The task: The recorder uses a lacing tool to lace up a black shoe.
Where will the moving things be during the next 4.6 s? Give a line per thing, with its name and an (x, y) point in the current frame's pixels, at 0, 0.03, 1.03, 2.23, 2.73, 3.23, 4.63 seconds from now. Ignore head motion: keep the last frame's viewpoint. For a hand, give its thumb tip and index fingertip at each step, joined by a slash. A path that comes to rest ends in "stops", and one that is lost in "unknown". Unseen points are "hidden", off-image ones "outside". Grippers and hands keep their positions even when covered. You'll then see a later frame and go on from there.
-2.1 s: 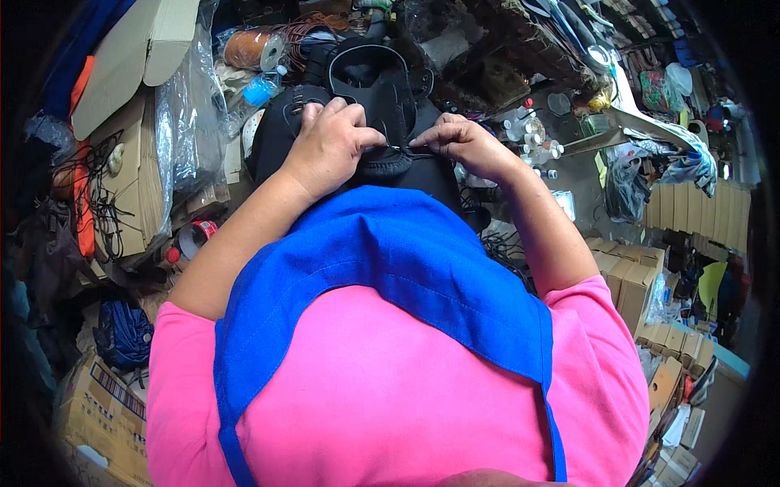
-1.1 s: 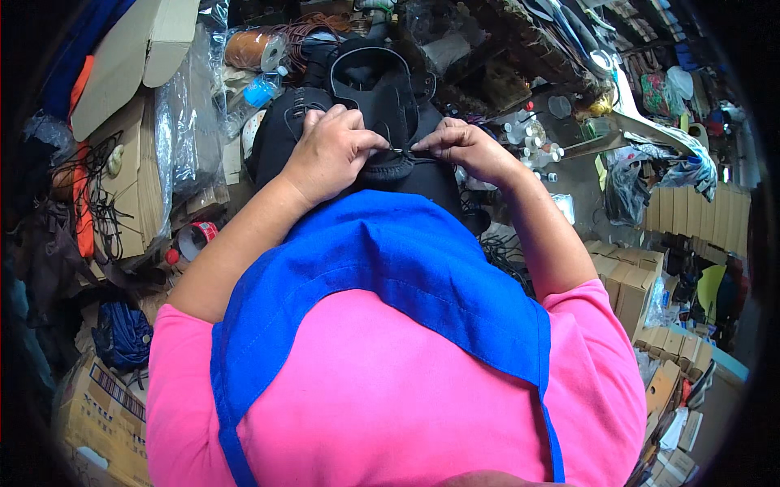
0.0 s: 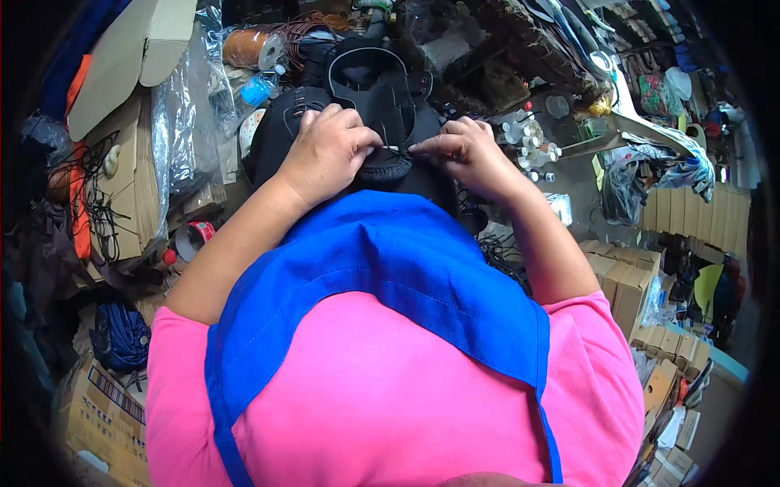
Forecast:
metal lacing needle: (406, 151) (406, 151) (409, 149) (407, 148) (407, 149) (414, 152) (445, 169)
right hand: (440, 161)/(416, 150) (439, 163)/(416, 152) (446, 153)/(416, 147) (431, 161)/(413, 147) (430, 163)/(413, 149) (426, 163)/(415, 143) (446, 170)/(452, 167)

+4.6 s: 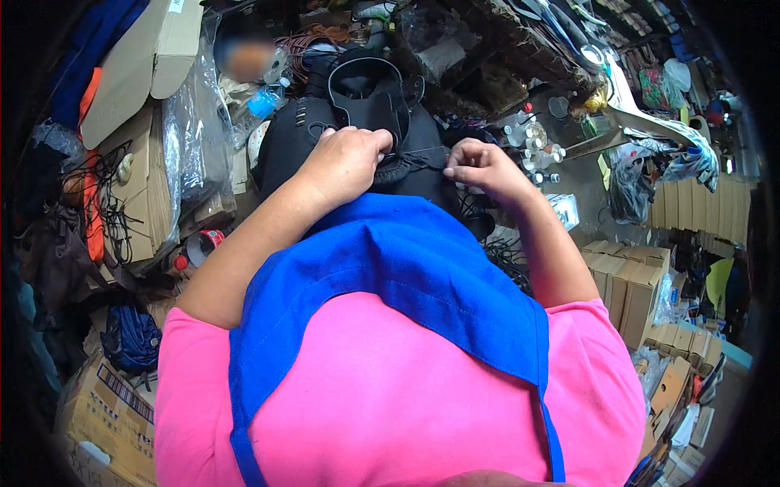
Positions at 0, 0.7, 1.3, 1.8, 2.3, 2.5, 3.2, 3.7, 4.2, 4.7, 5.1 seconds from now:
black lace: (417, 157) (413, 156) (400, 151) (374, 150) (377, 152) (381, 152) (404, 153) (399, 154) (399, 155) (388, 152) (381, 157)
metal lacing needle: (444, 172) hidden hidden (473, 122) (450, 162) (550, 174) (409, 144) (405, 150) hidden hidden hidden
left hand: (377, 154)/(378, 151) (372, 157)/(375, 154) (369, 160)/(374, 158) (265, 157)/(266, 150) (217, 139)/(223, 127) (34, 214)/(35, 203) (387, 144)/(392, 126) (383, 150)/(397, 143) (374, 156)/(394, 149) (379, 149)/(390, 130) (314, 193)/(313, 173)
right hand: (444, 173)/(450, 170) (455, 151)/(459, 146) (435, 158)/(425, 155) (483, 130)/(481, 130) (462, 166)/(464, 158) (555, 182)/(554, 174) (422, 144)/(418, 138) (418, 158)/(412, 150) (419, 158)/(411, 158) (408, 156)/(404, 151) (498, 131)/(486, 133)

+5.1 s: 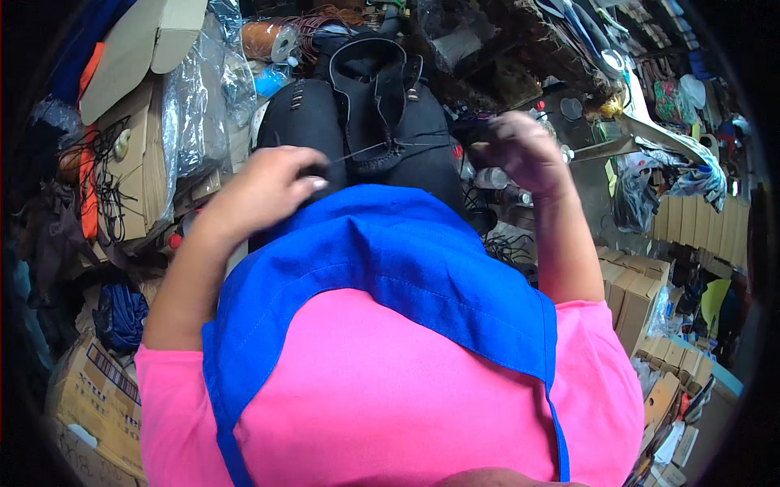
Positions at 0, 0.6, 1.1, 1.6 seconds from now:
black lace: (388, 144) (383, 147) (388, 145) (369, 137)
left hand: (315, 176)/(316, 155) (274, 81)/(271, 128) (226, 91)/(243, 116) (353, 85)/(322, 78)
right hand: (512, 128)/(499, 128) (476, 168)/(491, 175) (524, 162)/(508, 166) (402, 129)/(415, 89)

